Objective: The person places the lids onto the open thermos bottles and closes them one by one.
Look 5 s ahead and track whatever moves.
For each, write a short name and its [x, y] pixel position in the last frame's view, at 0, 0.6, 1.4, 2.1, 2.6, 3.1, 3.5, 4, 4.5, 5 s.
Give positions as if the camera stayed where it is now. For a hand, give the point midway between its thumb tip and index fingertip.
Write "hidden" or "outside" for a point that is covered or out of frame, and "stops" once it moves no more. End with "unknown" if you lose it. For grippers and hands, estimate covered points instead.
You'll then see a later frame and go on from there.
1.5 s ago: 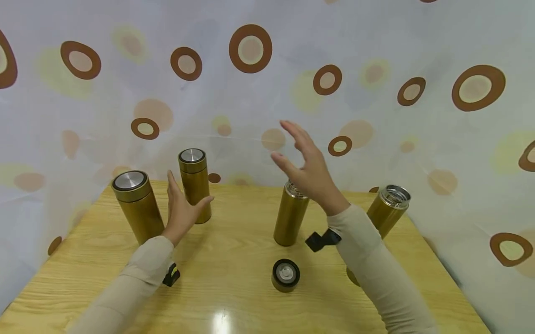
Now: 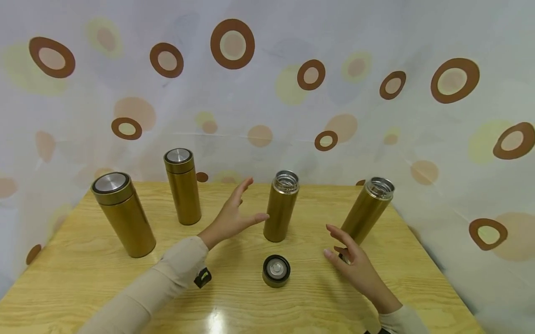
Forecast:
gold thermos lid with steel top: [276, 271] [276, 271] [276, 271] [276, 270] [277, 270] [288, 261] [310, 237] [326, 217] [326, 193] [316, 176]
left hand: [266, 193] [288, 188] stops
right hand: [329, 234] [313, 256] [291, 260] [281, 267] [281, 267] [293, 255] [316, 233] [333, 212] [336, 187] [326, 169]

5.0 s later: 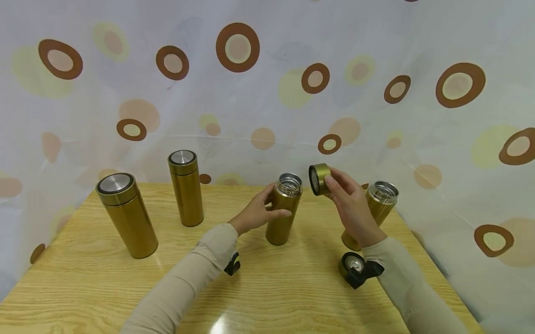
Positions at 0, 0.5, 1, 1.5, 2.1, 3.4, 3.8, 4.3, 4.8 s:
gold thermos lid with steel top: [319, 179] [297, 174] [292, 176] stops
right hand: [330, 172] [302, 169] [292, 176] stops

